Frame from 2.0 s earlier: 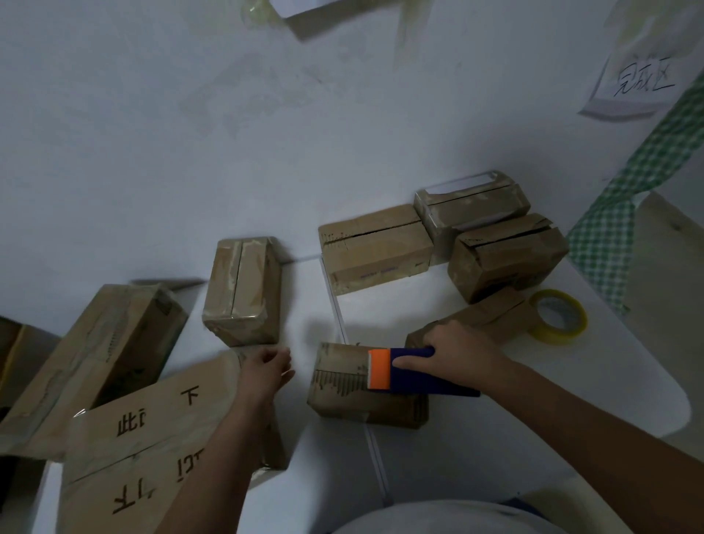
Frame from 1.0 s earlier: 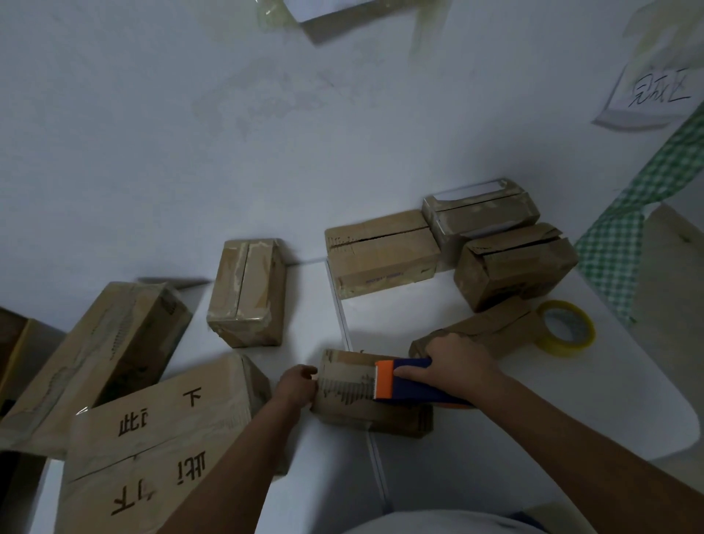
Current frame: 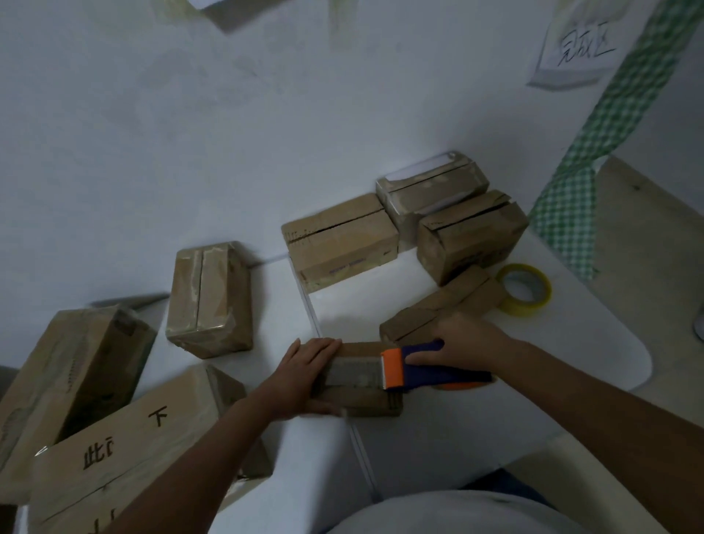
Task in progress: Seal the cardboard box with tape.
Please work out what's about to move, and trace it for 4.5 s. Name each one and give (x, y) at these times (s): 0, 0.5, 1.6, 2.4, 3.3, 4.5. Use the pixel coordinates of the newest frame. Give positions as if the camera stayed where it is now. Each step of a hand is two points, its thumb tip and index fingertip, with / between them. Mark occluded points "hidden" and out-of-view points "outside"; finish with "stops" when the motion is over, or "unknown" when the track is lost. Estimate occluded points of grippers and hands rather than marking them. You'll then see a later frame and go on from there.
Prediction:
small cardboard box with printed top: (352, 380) (325, 370) (314, 361) (329, 338) (338, 341) (341, 339)
orange and blue tape dispenser: (430, 369) (407, 384) (423, 401) (465, 372) (468, 376) (433, 359)
left hand: (343, 411)/(339, 338) (329, 355)/(314, 320) (372, 363)/(345, 336) (359, 385)/(356, 342) (331, 392)/(359, 348) (371, 329)/(385, 336)
right hand: (405, 358)/(447, 356) (387, 370)/(421, 377) (405, 385)/(438, 393) (457, 384)/(468, 374) (435, 366)/(430, 362) (449, 358)/(450, 363)

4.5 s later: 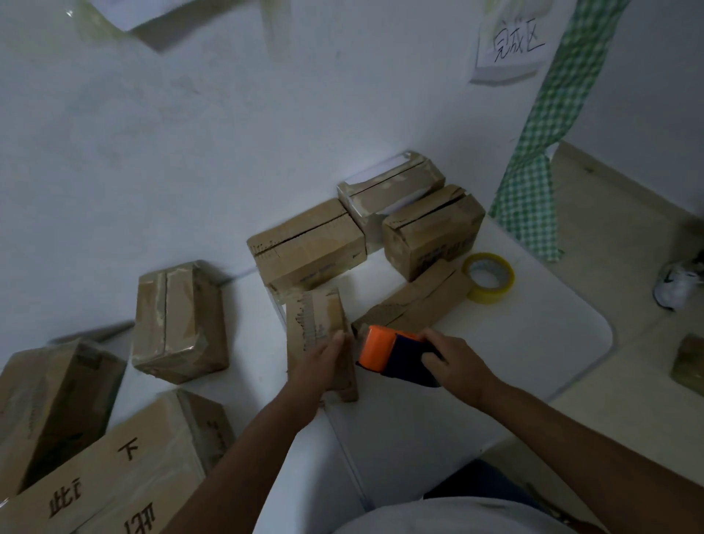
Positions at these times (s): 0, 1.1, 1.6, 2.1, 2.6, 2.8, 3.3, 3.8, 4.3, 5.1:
small cardboard box with printed top: (319, 341) (319, 341) (319, 341) (319, 341) (319, 341) (319, 341) (313, 343) (315, 344) (311, 342) (302, 348)
orange and blue tape dispenser: (404, 356) (397, 375) (399, 374) (386, 385) (388, 385) (388, 385) (388, 383) (409, 385) (412, 378) (452, 382)
left hand: (341, 333)/(357, 338) (263, 400)/(270, 400) (270, 392)/(273, 392) (288, 384)/(277, 394) (261, 382)/(278, 396) (254, 390)/(255, 395) (335, 370)/(333, 336) (334, 369)/(333, 335) (336, 369)/(330, 332) (341, 371)/(343, 369)
right hand: (419, 353)/(421, 357) (385, 363)/(415, 360) (379, 363)/(414, 362) (369, 370)/(401, 374) (368, 370)/(402, 373) (368, 370)/(402, 374) (372, 369)/(407, 374) (395, 373)/(424, 369) (395, 367)/(430, 367) (434, 369)/(464, 371)

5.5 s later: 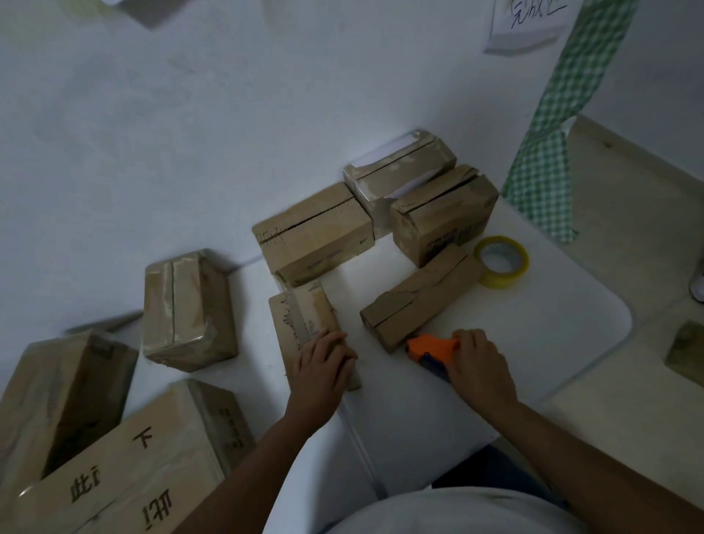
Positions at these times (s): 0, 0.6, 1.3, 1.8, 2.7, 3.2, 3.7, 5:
left hand: (349, 362)/(351, 359) (348, 357)/(348, 335) (344, 380)/(333, 341) (343, 390)/(332, 341) (336, 400)/(333, 341) (345, 380)/(339, 337) (261, 402)/(290, 403) (296, 392)/(299, 389)
right hand: (448, 358)/(456, 341) (367, 354)/(364, 360) (370, 355)/(365, 361) (363, 354)/(360, 357) (350, 386)/(353, 370) (339, 382)/(347, 349) (307, 394)/(296, 347) (323, 406)/(311, 362)

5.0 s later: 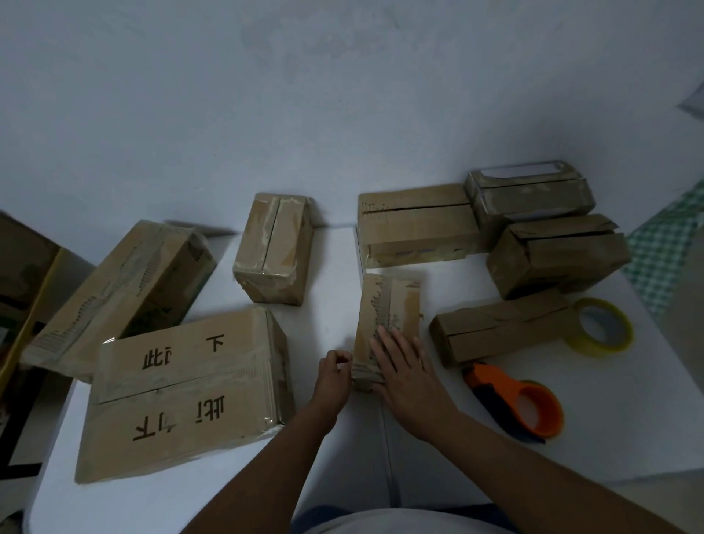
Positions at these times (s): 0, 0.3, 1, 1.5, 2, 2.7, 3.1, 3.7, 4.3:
small cardboard box with printed top: (387, 330) (386, 333) (387, 326) (388, 329) (363, 342) (370, 335) (389, 328) stops
orange and blue tape dispenser: (516, 402) (516, 402) (516, 402) (516, 402) (516, 402) (516, 402) (519, 399) (479, 376) (463, 374)
left hand: (351, 362)/(355, 361) (343, 372)/(357, 359) (364, 380)/(359, 338) (419, 357)/(382, 302) (363, 377)/(371, 334) (395, 387)/(386, 336) (396, 381)/(407, 340) (397, 381)/(409, 336) (425, 335)/(427, 359)
right hand: (376, 387)/(380, 342) (374, 385)/(378, 341) (368, 369)/(371, 327) (436, 335)/(440, 314) (396, 327)/(405, 301) (467, 378)/(469, 366) (495, 406)/(517, 401) (486, 389)/(486, 368) (471, 372)/(466, 360)

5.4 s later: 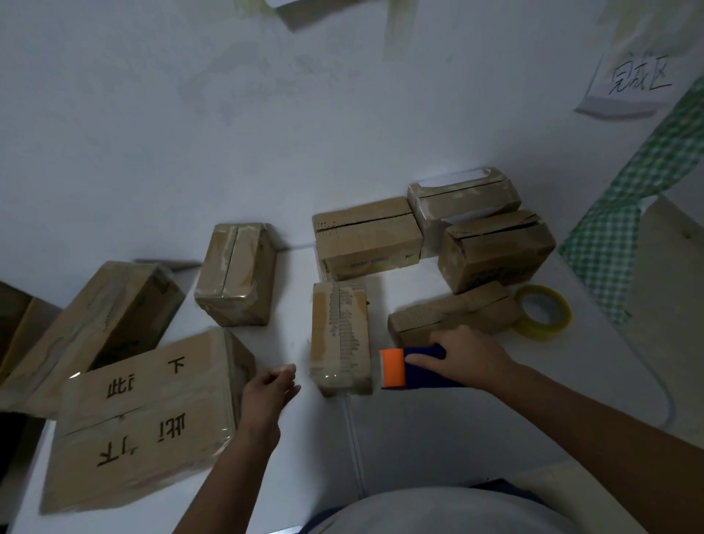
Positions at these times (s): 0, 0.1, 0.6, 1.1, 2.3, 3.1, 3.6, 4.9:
orange and blue tape dispenser: (425, 368) (423, 369) (420, 368) (404, 375) (416, 379) (430, 392) (467, 385) (466, 392)
left hand: (293, 368)/(295, 374) (291, 370)/(294, 376) (302, 364)/(299, 374) (317, 360)/(295, 362) (365, 368)/(371, 333) (369, 371)/(372, 367) (364, 369)/(370, 360) (360, 382)/(354, 343)
right hand: (407, 355)/(434, 356) (404, 357)/(433, 356) (399, 358)/(432, 358) (387, 366)/(421, 369) (400, 371)/(431, 378) (413, 381)/(439, 384) (461, 383)/(474, 382) (400, 373)/(395, 379)

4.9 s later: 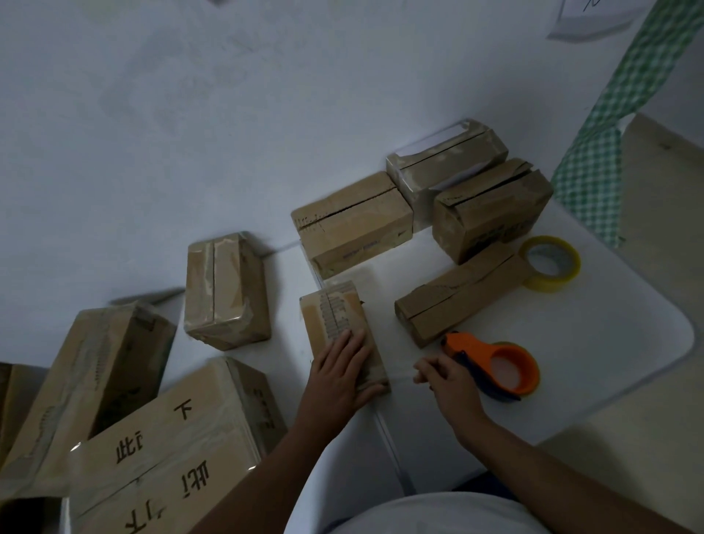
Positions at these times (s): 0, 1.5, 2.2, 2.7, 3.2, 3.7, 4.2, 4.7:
left hand: (382, 383)/(366, 342) (367, 399)/(362, 342) (353, 348)/(356, 333) (295, 403)/(324, 414) (307, 407)/(314, 411) (322, 391)/(318, 386) (324, 391)/(333, 381) (285, 372)/(286, 357)
right hand: (421, 364)/(416, 371) (403, 366)/(385, 344) (376, 371)/(370, 344) (333, 404)/(328, 351) (340, 405)/(330, 356) (341, 402)/(331, 356) (342, 399)/(332, 355) (342, 385)/(352, 309)

